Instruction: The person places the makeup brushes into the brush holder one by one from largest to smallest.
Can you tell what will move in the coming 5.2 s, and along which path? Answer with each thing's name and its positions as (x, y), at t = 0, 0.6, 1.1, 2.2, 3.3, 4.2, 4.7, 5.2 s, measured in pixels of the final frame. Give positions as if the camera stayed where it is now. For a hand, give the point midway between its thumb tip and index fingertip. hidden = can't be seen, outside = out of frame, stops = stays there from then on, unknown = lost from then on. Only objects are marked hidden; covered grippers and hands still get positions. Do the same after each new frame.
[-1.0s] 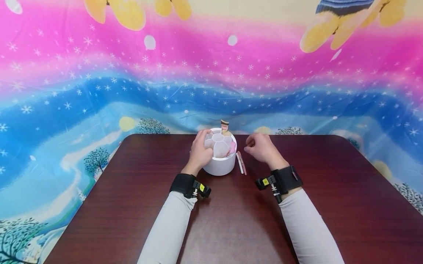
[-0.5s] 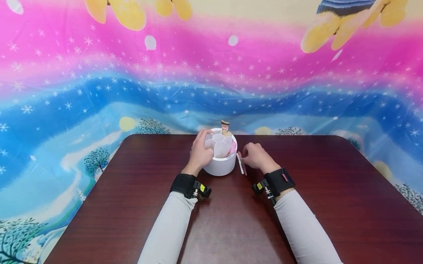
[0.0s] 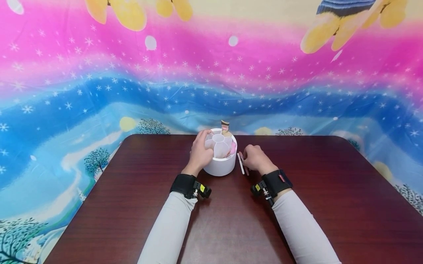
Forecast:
slim rose-brown makeup brush: (245, 164) (250, 163) (249, 149) (246, 131) (233, 134) (216, 154) stops
right hand: (247, 162) (252, 163) (252, 148) (247, 130) (235, 135) (231, 139) (242, 132) (249, 134)

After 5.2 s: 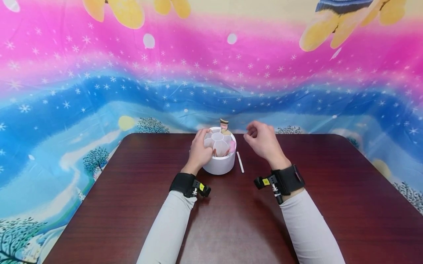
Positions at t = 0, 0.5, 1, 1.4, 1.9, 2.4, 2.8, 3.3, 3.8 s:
slim pale pink makeup brush: (240, 162) (240, 162) (240, 162) (240, 163) (243, 162) (245, 159) (247, 151) (246, 134) (239, 129)
right hand: (248, 132) (247, 142) (244, 158) (245, 162) (247, 163) (247, 164) (251, 156) (248, 139) (240, 131)

